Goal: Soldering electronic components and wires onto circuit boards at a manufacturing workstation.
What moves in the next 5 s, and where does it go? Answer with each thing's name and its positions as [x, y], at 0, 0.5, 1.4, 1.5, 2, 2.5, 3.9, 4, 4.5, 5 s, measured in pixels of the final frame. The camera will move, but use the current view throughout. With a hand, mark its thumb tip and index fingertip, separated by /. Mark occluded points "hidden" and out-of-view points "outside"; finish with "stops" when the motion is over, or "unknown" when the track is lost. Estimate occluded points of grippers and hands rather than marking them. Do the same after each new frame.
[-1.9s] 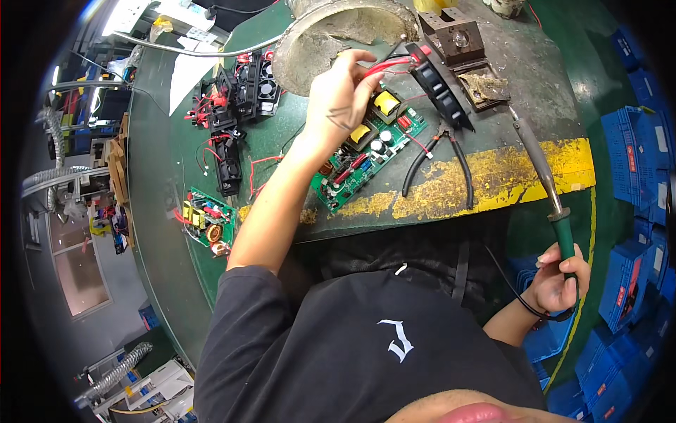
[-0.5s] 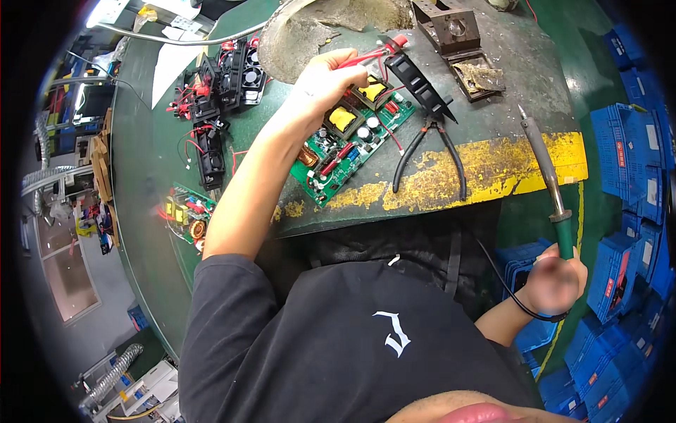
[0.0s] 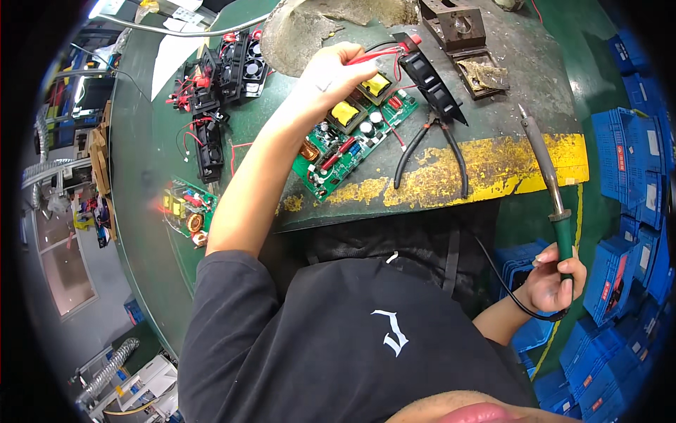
soldering iron with green handle: [553, 190] [554, 194] [537, 168] [539, 161] [551, 159] [529, 134] [528, 182] [526, 181] [507, 170] [509, 169]
green circuit board with yellow transformers: [351, 134] [356, 133] [364, 127] [361, 127] [318, 150] [294, 166] stops
black dual-fan panel: [431, 82] [446, 88] [433, 60] [419, 53] [386, 67] [388, 77] stops
length of silver solder wire: hidden hidden hidden hidden hidden hidden [264, 110] [270, 111] [278, 116] [281, 120]
left hand: [373, 68]/[361, 78] [373, 66]/[366, 60] [370, 53]/[380, 59] [361, 47]/[377, 54] [336, 69]/[345, 89] [170, 235]/[170, 220] [389, 131]/[390, 120] [394, 128]/[396, 120] [400, 129]/[401, 121] [400, 129]/[402, 122]
right hand: [568, 284]/[561, 263] [567, 284]/[561, 262] [565, 273]/[557, 248] [568, 271]/[560, 246] [578, 273]/[569, 247] [586, 242]/[571, 205] [544, 224]/[554, 200] [542, 224]/[548, 198] [535, 208]/[531, 177] [537, 203]/[532, 173]

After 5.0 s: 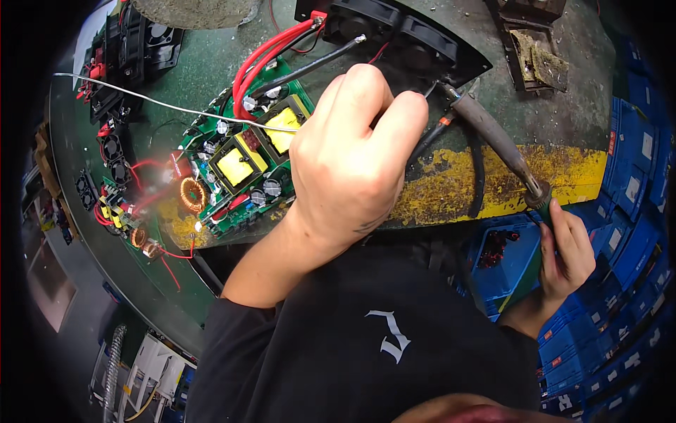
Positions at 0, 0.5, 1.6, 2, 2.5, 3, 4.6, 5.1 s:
soldering iron with green handle: [525, 174] [527, 175] [535, 172] [535, 173] [536, 174] [536, 173] [525, 122] [465, 134]
black dual-fan panel: [396, 35] [396, 35] [396, 35] [396, 35] [396, 35] [396, 35] [396, 35] [366, 42]
length of silver solder wire: [201, 113] [201, 113] [191, 112] [194, 112] [196, 111] [196, 113] [122, 203] [122, 203]
left hand: [398, 112]/[406, 108] [403, 106]/[411, 101] [396, 114]/[416, 89] [396, 121]/[413, 92] [403, 118]/[417, 93] [400, 125]/[416, 100] [328, 109]/[323, 95] [364, 89]/[353, 100]
right hand: [545, 222]/[554, 198] [547, 224]/[556, 199] [553, 224]/[564, 200] [551, 223]/[563, 198] [554, 224]/[564, 200] [550, 223]/[563, 199] [528, 190]/[550, 163] [462, 214]/[484, 180]

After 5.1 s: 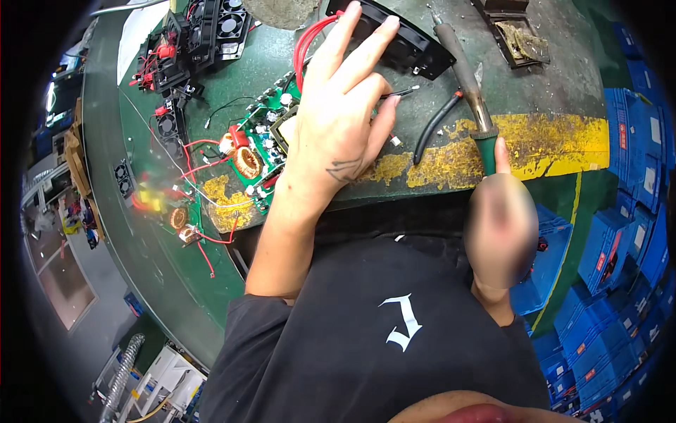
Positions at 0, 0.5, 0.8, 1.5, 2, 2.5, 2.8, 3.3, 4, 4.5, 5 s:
soldering iron with green handle: [477, 108] [492, 128] [509, 174] [484, 160] [484, 161] [481, 157] [480, 157] [480, 158] stops
black dual-fan panel: [395, 38] [390, 45] [407, 46] [397, 51] stops
left hand: [398, 67]/[392, 71] [399, 84]/[391, 83] [398, 84]/[399, 67] [396, 67]/[394, 60] [397, 72]/[397, 63] [399, 77]/[406, 61] [386, 82]/[389, 47] [382, 93]/[383, 86] [408, 77]/[400, 75] [401, 89]/[399, 77] [392, 86]/[391, 78]
right hand: [487, 180]/[499, 142] [506, 197]/[519, 162] [520, 230]/[532, 204] [506, 215]/[513, 185] [505, 216]/[512, 185] [503, 211]/[511, 180] [506, 213]/[512, 178] [505, 213]/[512, 178] [502, 219]/[511, 184] [501, 218]/[511, 182] [497, 219]/[506, 183]

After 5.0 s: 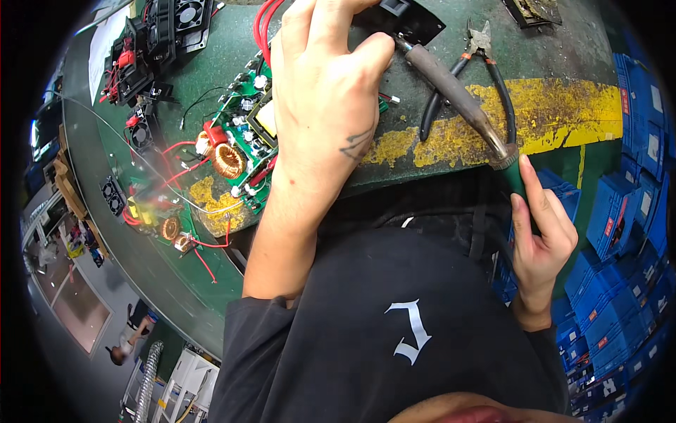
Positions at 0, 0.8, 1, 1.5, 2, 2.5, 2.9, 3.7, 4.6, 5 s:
soldering iron with green handle: [487, 131] [484, 133] [482, 130] [513, 154] [546, 143] [555, 133] [562, 130] [560, 127] [479, 90] [457, 86]
black dual-fan panel: [387, 11] [379, 10] [377, 9] [381, 11] [375, 3] outside [377, 4] stops
left hand: [383, 51]/[380, 42] [398, 37]/[401, 23] [395, 30]/[398, 17] [371, 61]/[373, 47] [401, 37]/[396, 28] [377, 66]/[377, 51] [223, 47]/[219, 27] [262, 45]/[261, 30] [326, 112]/[306, 92] [395, 31]/[376, 21]
right hand: [514, 196]/[524, 157] [515, 200]/[523, 156] [514, 194]/[523, 154] [532, 217]/[542, 181] [553, 209]/[566, 178] [559, 199]/[574, 170] [567, 191]/[582, 166] [567, 191]/[581, 166] [498, 172]/[509, 125] [481, 172]/[490, 122]

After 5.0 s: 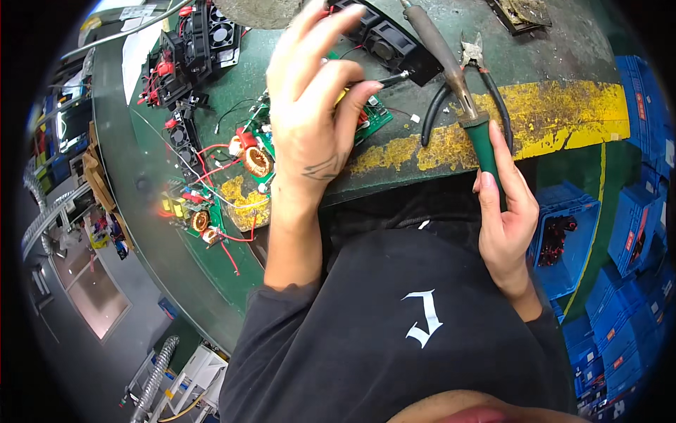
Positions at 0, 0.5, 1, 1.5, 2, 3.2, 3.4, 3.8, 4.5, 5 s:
soldering iron with green handle: [463, 95] [496, 112] [510, 192] [491, 177] [488, 179] [484, 177] [484, 177] [482, 179] stops
black dual-fan panel: [387, 38] [384, 42] [382, 43] [390, 45] [375, 55] [383, 57] stops
left hand: [403, 48]/[385, 40] [391, 93]/[372, 84] [386, 86]/[372, 73] [393, 84]/[387, 71] [416, 91]/[398, 77] [408, 86]/[393, 83] [405, 83]/[393, 83] stops
right hand: [486, 175]/[493, 127] [507, 189]/[519, 143] [522, 247]/[536, 219] [507, 239]/[519, 207] [502, 242]/[514, 209] [500, 245]/[512, 208] [499, 245]/[512, 208] [496, 246]/[509, 209] [487, 255]/[503, 215] [486, 255]/[500, 216]

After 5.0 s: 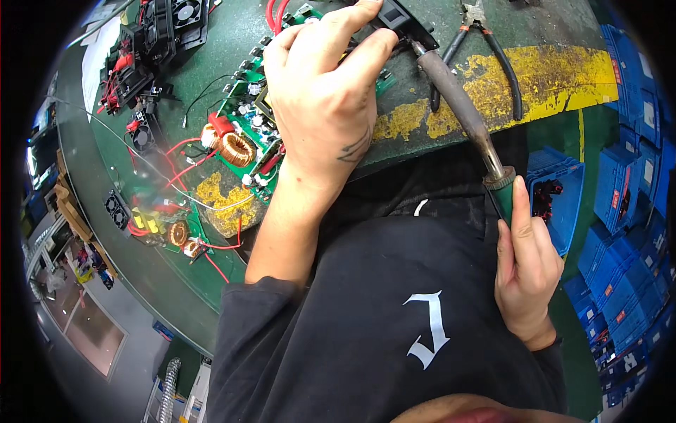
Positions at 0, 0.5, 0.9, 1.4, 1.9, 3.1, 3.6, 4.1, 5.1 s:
soldering iron with green handle: [486, 149] [482, 146] [487, 150] [533, 158] [558, 138] [557, 91] [570, 67] [554, 14] [507, 3]
green circuit board with yellow transformers: [260, 116] [260, 116] [260, 116] [260, 116] [260, 116] [260, 116] [266, 117] [148, 321] [193, 332]
black dual-fan panel: [384, 13] [383, 13] [386, 11] [381, 8] [378, 10] [374, 4] outside hidden hidden
left hand: [400, 43]/[400, 42] [395, 45]/[397, 42] [397, 42]/[395, 40] [395, 45]/[392, 41] [380, 46]/[386, 33] [250, 51]/[233, 32] [267, 38]/[249, 36] [125, 365]/[118, 356] [134, 244]/[145, 246]
right hand: [503, 224]/[516, 181] [500, 221]/[513, 179] [505, 219]/[521, 181] [543, 229]/[557, 193] [560, 202]/[577, 171] [566, 154]/[578, 123] [579, 138]/[589, 109] [581, 75]/[585, 32] [546, 86]/[551, 37]

